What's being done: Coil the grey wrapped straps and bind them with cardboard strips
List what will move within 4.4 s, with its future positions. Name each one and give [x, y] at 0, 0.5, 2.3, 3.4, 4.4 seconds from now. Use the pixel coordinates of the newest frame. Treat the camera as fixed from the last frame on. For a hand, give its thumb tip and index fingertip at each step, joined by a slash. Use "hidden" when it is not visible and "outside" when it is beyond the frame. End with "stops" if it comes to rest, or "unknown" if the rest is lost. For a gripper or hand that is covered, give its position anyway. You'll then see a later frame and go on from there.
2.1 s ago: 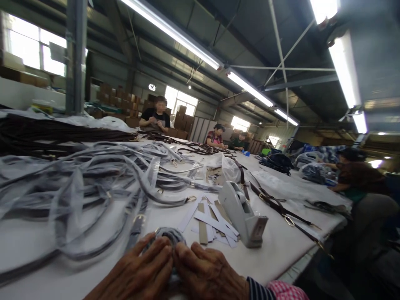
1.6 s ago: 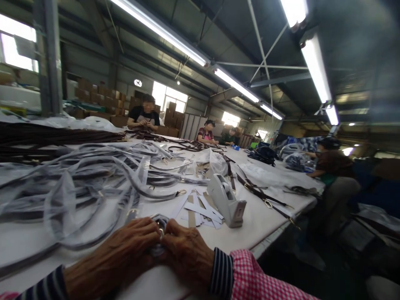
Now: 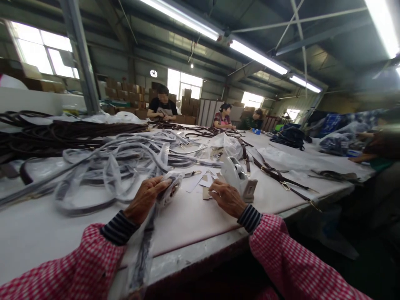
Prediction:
cardboard strip: hidden hidden [205, 169] [195, 203] [204, 228]
left hand: [174, 180]/[172, 189] [167, 180]/[168, 183] [166, 182]/[171, 184] unknown
right hand: [210, 192]/[210, 194] [195, 185]/[194, 187] [198, 168]/[197, 171] [177, 185]/[182, 189] [177, 197]/[178, 208]

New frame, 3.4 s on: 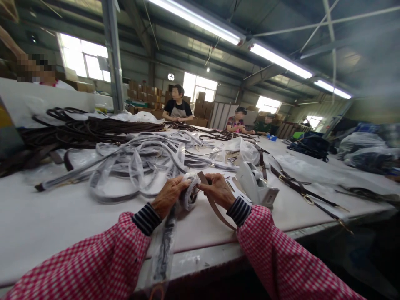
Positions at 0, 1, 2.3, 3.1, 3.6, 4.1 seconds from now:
grey plastic-wrapped strap: hidden [190, 195] hidden [203, 197] [204, 203] [210, 204]
cardboard strip: [214, 205] [222, 232] hidden [225, 247] [234, 249] [224, 256]
right hand: [196, 185]/[200, 189] [196, 197]/[196, 208] [225, 182]/[230, 188] [209, 218]/[210, 224] [220, 229]/[215, 206] [218, 233]/[213, 235]

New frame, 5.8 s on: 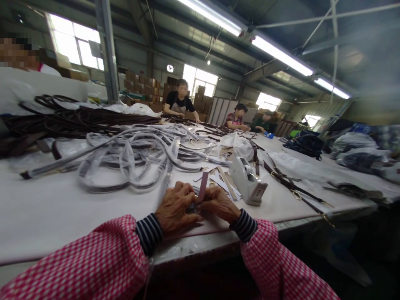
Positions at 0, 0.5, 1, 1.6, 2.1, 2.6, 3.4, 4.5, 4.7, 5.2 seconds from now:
cardboard strip: [202, 188] [202, 188] hidden hidden [196, 203] [194, 211] [195, 212] [194, 209] [194, 211] hidden
cardboard strip: hidden hidden hidden hidden hidden [244, 191] [247, 203] stops
left hand: [202, 216]/[196, 205] [197, 212]/[200, 208] [197, 208]/[198, 206] [194, 204]/[194, 211] [198, 207]/[197, 211] [196, 208]/[193, 210] [198, 208]/[196, 212] [196, 210]/[194, 212] stops
right hand: [194, 208]/[197, 207] [194, 207]/[193, 207] [195, 198]/[186, 195] [198, 203]/[198, 208] [197, 202]/[200, 208] [235, 193]/[234, 193] [196, 209]/[195, 203] [198, 203]/[197, 205] stops

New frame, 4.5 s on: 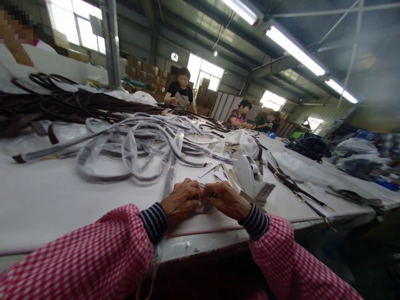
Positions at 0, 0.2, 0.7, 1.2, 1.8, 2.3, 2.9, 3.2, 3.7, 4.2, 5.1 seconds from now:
piece of clear tape: hidden hidden hidden hidden hidden hidden hidden hidden [269, 179] [280, 204] [205, 210]
left hand: [202, 207]/[200, 209] [202, 208]/[200, 206] [202, 209]/[201, 207] [203, 207]/[202, 207] [204, 209]/[200, 206] [199, 208]/[200, 207] [199, 207]/[201, 205] [200, 207]/[201, 206] [200, 207]/[201, 206] [198, 209]/[201, 206] [197, 207]/[203, 197]
right hand: [204, 200]/[203, 202] [202, 199]/[202, 203] [202, 199]/[201, 203] [202, 206]/[197, 208] [208, 226]/[197, 202] [209, 222]/[199, 204] [270, 187]/[264, 183] [271, 180]/[268, 183] [274, 183]/[276, 187] [275, 196]/[283, 205] [201, 206]/[208, 216]

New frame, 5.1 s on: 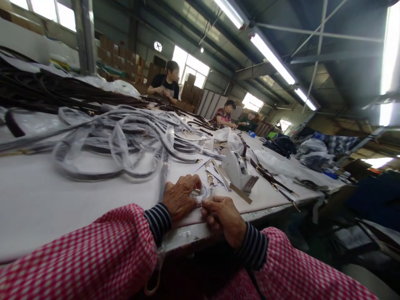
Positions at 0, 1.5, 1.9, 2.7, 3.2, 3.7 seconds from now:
left hand: [195, 199]/[199, 190] [194, 201]/[199, 201] [194, 201]/[199, 199] unknown

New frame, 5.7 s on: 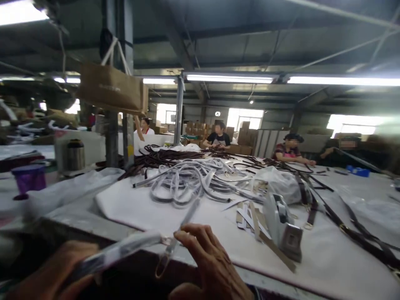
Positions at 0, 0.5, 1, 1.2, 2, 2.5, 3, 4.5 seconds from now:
grey plastic-wrapped strap: [181, 185] [181, 185] [181, 185] [181, 185] [206, 149] [334, 199] outside [265, 281]

